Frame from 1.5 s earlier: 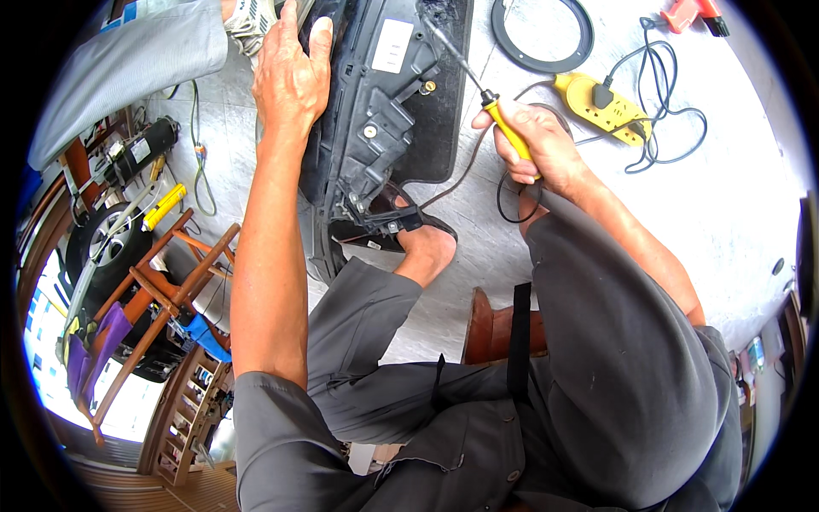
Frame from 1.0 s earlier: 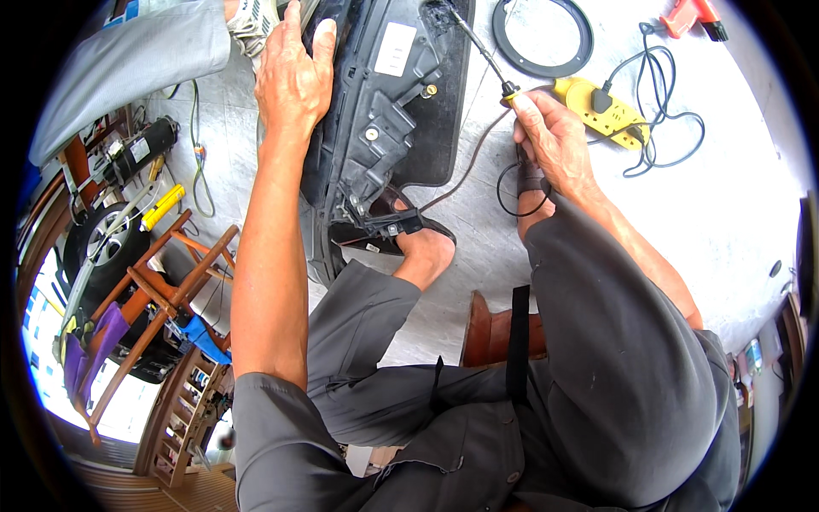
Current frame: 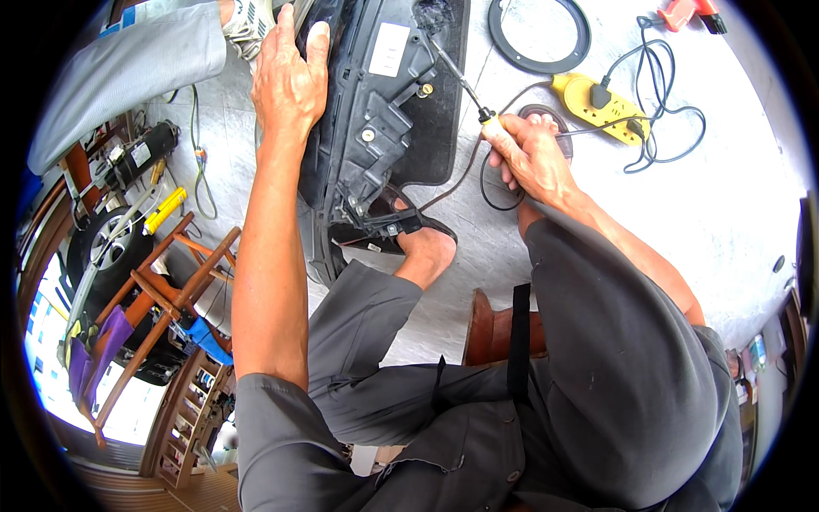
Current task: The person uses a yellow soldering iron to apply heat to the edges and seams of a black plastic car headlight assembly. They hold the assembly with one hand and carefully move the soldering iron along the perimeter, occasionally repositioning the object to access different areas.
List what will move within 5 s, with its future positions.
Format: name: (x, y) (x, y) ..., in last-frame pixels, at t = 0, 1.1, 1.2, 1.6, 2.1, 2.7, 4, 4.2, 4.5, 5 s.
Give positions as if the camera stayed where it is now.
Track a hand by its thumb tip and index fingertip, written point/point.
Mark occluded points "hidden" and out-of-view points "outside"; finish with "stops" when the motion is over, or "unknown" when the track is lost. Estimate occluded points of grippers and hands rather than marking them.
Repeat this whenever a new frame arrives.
yellow soldering iron: (486, 116) (500, 101) (498, 101) (491, 100) (487, 104) (490, 99) (479, 119) (489, 116) (478, 110) (477, 108)
right hand: (489, 127)/(492, 151) (498, 115)/(504, 129) (496, 115)/(502, 129) (491, 113)/(499, 132) (486, 120)/(495, 135) (488, 117)/(497, 125) (475, 136)/(481, 148) (482, 135)/(487, 145) (472, 128)/(483, 136) (474, 124)/(479, 140)

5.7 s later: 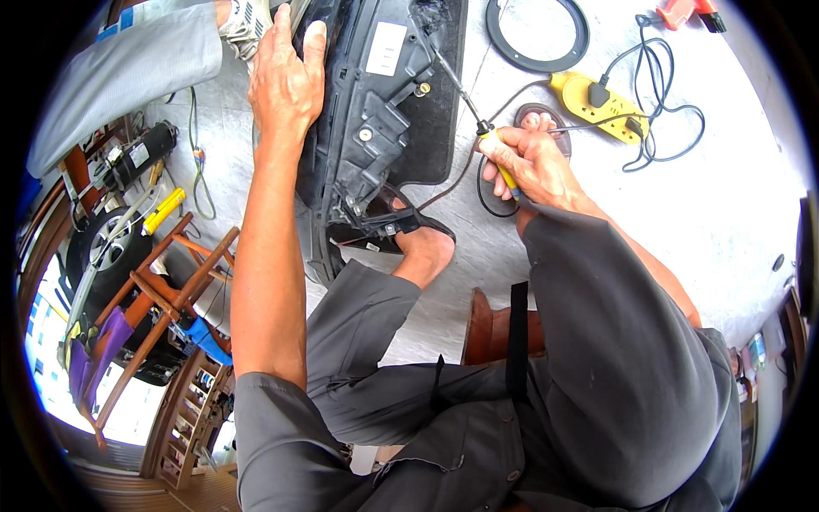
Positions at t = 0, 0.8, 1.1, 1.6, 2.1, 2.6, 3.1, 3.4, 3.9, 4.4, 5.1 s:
yellow soldering iron: (485, 129) (467, 108) (486, 118) (478, 106) (467, 103) (478, 114) (472, 109) (469, 105) (471, 107) (482, 105) hidden
right hand: (485, 143)/(482, 161) (463, 123)/(470, 142) (481, 133)/(487, 149) (474, 123)/(482, 131) (461, 119)/(469, 131) (472, 131)/(483, 144) (469, 127)/(475, 140) (466, 124)/(471, 138) (464, 125)/(474, 138) (481, 119)/(482, 129) outside

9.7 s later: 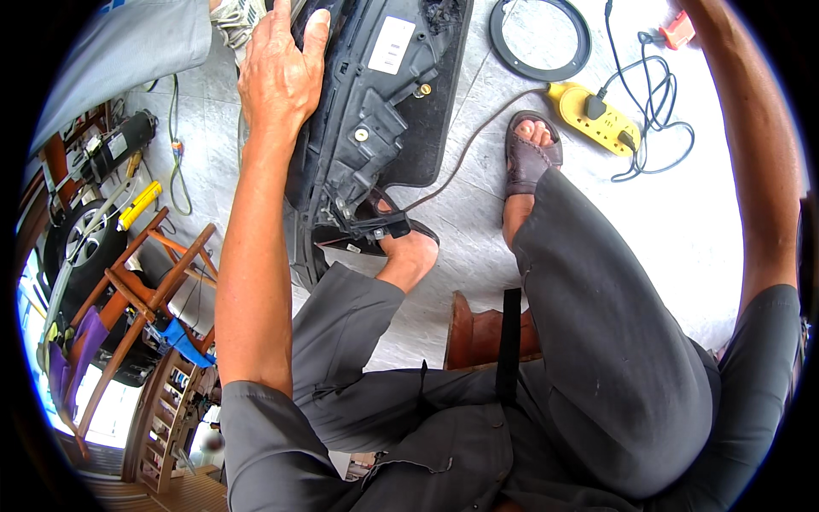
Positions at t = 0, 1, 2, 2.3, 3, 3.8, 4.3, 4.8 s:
yellow soldering iron: hidden hidden hidden hidden hidden (529, 86) (480, 98) (483, 112)
right hand: outside outside outside outside outside (539, 94)/(538, 102) (488, 108)/(476, 122) (486, 128)/(478, 141)

